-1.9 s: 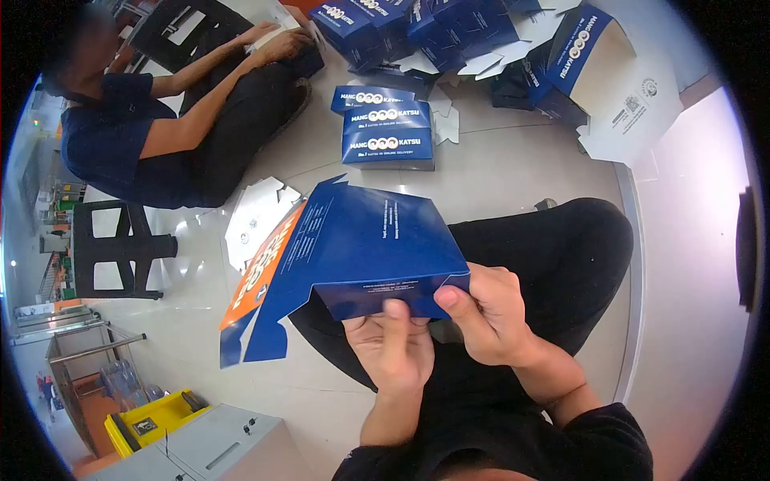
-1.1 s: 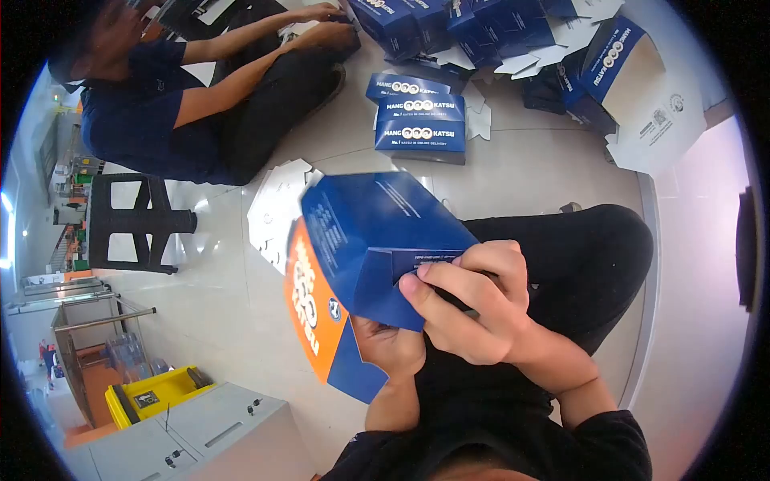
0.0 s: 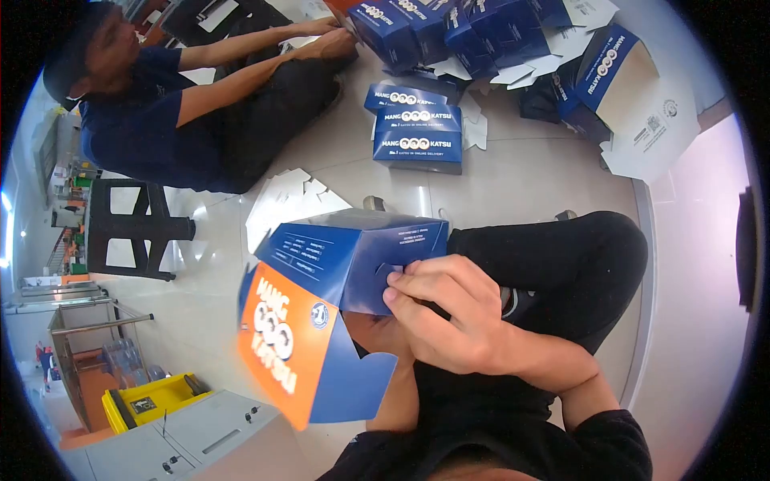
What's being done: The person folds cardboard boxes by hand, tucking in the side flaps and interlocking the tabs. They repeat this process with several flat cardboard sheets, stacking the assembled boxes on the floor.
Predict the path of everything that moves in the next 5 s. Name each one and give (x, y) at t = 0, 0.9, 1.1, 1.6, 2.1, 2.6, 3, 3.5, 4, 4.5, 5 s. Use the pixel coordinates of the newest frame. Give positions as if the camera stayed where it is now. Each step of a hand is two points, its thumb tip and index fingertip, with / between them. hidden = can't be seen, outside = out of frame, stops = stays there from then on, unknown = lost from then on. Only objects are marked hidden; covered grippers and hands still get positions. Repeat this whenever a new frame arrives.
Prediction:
blue and orange cardboard box: (337, 295) (324, 290) (329, 294) (341, 272) (387, 263) (382, 258) (371, 239) (464, 182) (453, 240) (436, 233) (447, 256)
left hand: (404, 274)/(375, 247) (401, 268)/(364, 247) (410, 264)/(375, 238) (388, 285)/(377, 254) (415, 285)/(414, 251) (418, 292)/(412, 257) (425, 276)/(415, 250) (365, 250)/(280, 239) (408, 274)/(406, 238) (385, 298)/(393, 273) (399, 299)/(403, 279)
right hand: (408, 306)/(400, 292) (404, 307)/(407, 281) (406, 302)/(406, 280) (415, 298)/(419, 269) (421, 266)/(418, 251) (431, 274)/(427, 251) (435, 262)/(429, 229) (529, 208)/(509, 192) (459, 274)/(454, 243) (429, 229)/(421, 206) (440, 282)/(436, 250)

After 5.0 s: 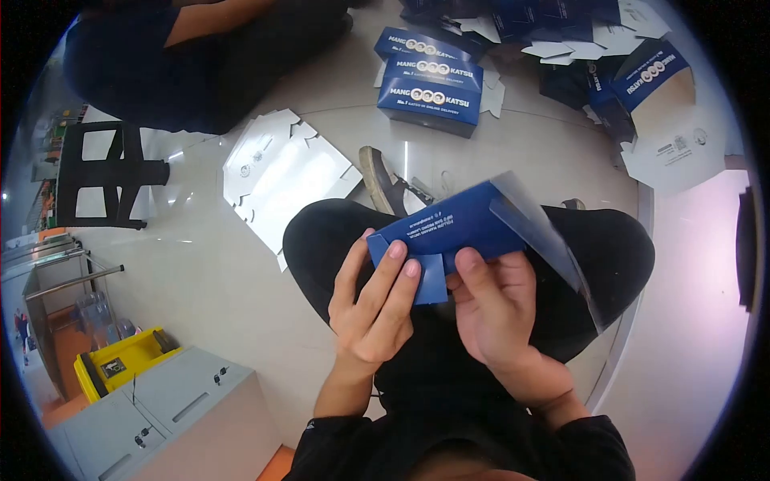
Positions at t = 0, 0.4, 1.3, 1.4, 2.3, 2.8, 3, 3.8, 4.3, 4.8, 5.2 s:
blue and orange cardboard box: (475, 234) (497, 231) (501, 230) (512, 232) (513, 255) (473, 239) (475, 228) (502, 274) (473, 246) hidden outside
left hand: (405, 276)/(415, 255) (455, 289)/(458, 259) (450, 249)/(430, 207) (454, 250)/(435, 213) (452, 263)/(429, 219) (381, 245)/(379, 206) (372, 302)/(375, 208) (376, 254)/(422, 217) (371, 261)/(408, 238) (268, 263)/(276, 233) (312, 226)/(307, 210)
right hand: (465, 267)/(467, 227) (496, 261)/(492, 225) (492, 258)/(498, 237) (494, 268)/(508, 228) (474, 282)/(462, 270) (523, 376)/(596, 217) (529, 337)/(589, 186) (558, 290)/(564, 183) (532, 329)/(567, 184) unknown

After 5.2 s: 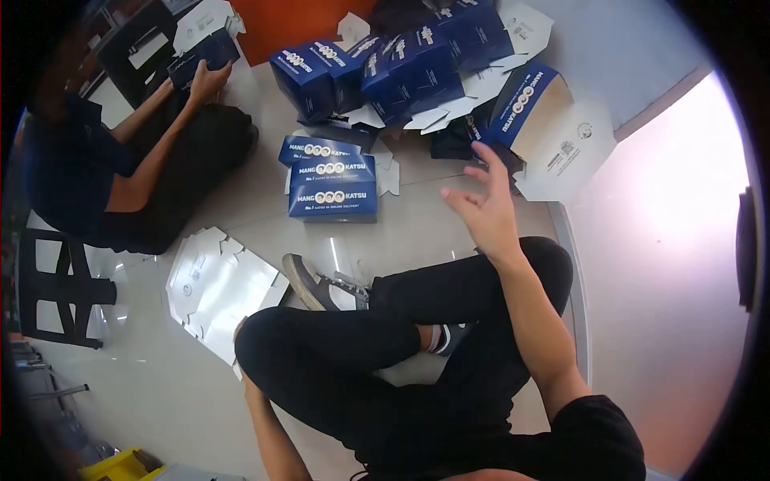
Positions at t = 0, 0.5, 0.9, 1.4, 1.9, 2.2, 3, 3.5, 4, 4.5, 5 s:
blue and orange cardboard box: (223, 289) (204, 294) (187, 299) (258, 328) (257, 330) (259, 335) (301, 320) (342, 260) (490, 268) (543, 279) (557, 235)
left hand: (257, 334)/(249, 320) (241, 328)/(237, 324) (199, 329)/(193, 323) (307, 402)/(274, 393) (314, 377)/(274, 363) (329, 377)/(277, 361) (368, 358)/(308, 329) (297, 281)/(273, 260) (313, 345)/(307, 295) (347, 344)/(333, 297) (358, 351)/(325, 298)
right hand: (443, 190)/(475, 143) (429, 199)/(445, 160) (407, 224)/(412, 186) (360, 328)/(347, 294) (360, 321)/(349, 301) (393, 302)/(340, 336) (341, 320)/(361, 344) (385, 347)/(373, 293) (405, 328)/(377, 316) (409, 334)/(404, 294) (425, 355)/(418, 295)

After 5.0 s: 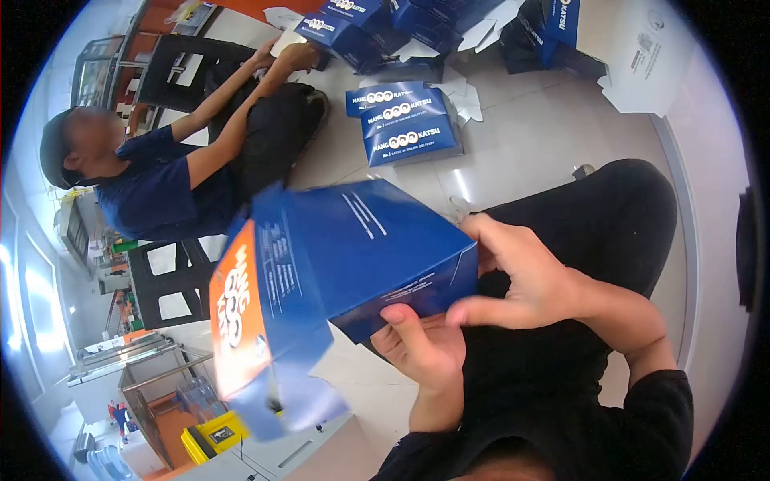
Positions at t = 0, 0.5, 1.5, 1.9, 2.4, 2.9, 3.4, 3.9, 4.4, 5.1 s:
blue and orange cardboard box: (337, 271) (349, 265) (373, 281) (372, 297) (367, 285) (396, 292) (401, 262) (467, 182) (449, 227) (418, 244)
left hand: (379, 317)/(362, 261) (438, 281)/(389, 254) (434, 275)/(394, 251) (436, 278)/(396, 254) (418, 299)/(399, 262) (452, 302)/(432, 268) (507, 268)/(491, 234) (369, 282)/(327, 258) (409, 308)/(410, 264) (383, 316)/(386, 297)
right hand: (455, 324)/(460, 250) (455, 279)/(474, 263) (423, 319)/(420, 310) (440, 299)/(433, 291) (437, 302)/(431, 275) (445, 301)/(435, 275) (474, 225)/(483, 156) (542, 186)/(534, 164) (486, 277)/(479, 255) (400, 252)/(394, 222)

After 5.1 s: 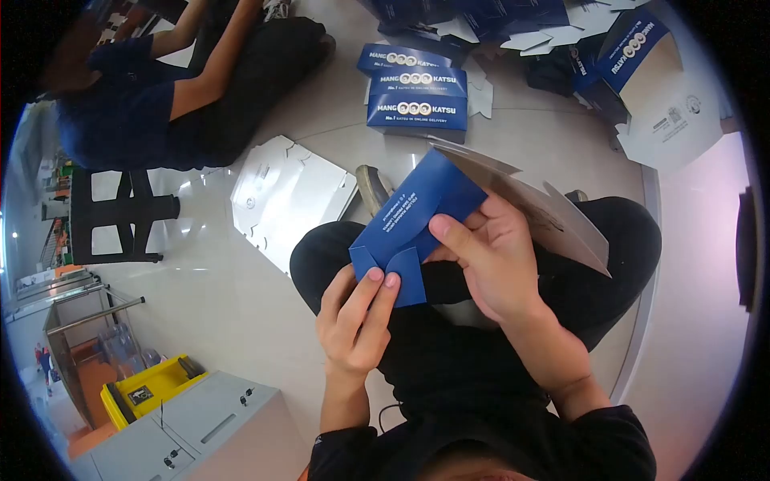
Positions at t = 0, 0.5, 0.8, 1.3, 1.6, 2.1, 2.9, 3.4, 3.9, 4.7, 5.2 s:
blue and orange cardboard box: (445, 216) (470, 233) (470, 230) (469, 240) (489, 258) (490, 241) (506, 226) (504, 236) (505, 242) (497, 244) (442, 254)
left hand: (370, 291)/(389, 270) (403, 282)/(416, 261) (406, 287)/(418, 267) (411, 334)/(343, 222) (371, 257)/(370, 212) (428, 264)/(380, 211) (418, 261)/(414, 225) (429, 266)/(419, 231) (427, 268)/(403, 237) (424, 250)/(429, 233) (350, 258)/(369, 236)
right hand: (434, 219)/(426, 184) (463, 248)/(454, 221) (463, 253)/(458, 223) (472, 271)/(461, 232) (456, 262)/(462, 233) (457, 275)/(445, 254) (465, 270)/(466, 248) (472, 264)/(464, 252) (461, 285)/(462, 280) (467, 284)/(461, 263) (514, 346)/(612, 245)

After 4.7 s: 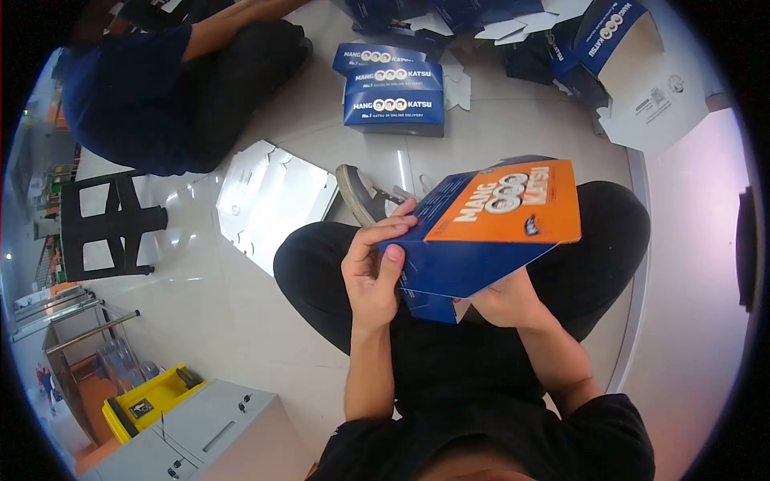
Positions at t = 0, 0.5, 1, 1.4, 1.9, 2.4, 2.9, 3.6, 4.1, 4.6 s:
blue and orange cardboard box: (475, 234) (424, 249) (460, 178) hidden hidden hidden hidden hidden hidden hidden
blue and orange cardboard box: (273, 201) (273, 201) (273, 201) (273, 201) (273, 201) (248, 213) (191, 261) (291, 235) (279, 223) (310, 225)
left hand: (400, 245)/(404, 227) (331, 258)/(349, 235) (299, 278)/(307, 236) (267, 259)/(265, 250) (306, 267)/(304, 258) (284, 266)/(284, 260) (234, 296)/(235, 293) (331, 318)/(253, 306) (316, 311)/(274, 294) (353, 306)/(310, 277)
right hand: (446, 277)/(440, 256) (497, 338)/(592, 228) (512, 317)/(571, 141) unknown

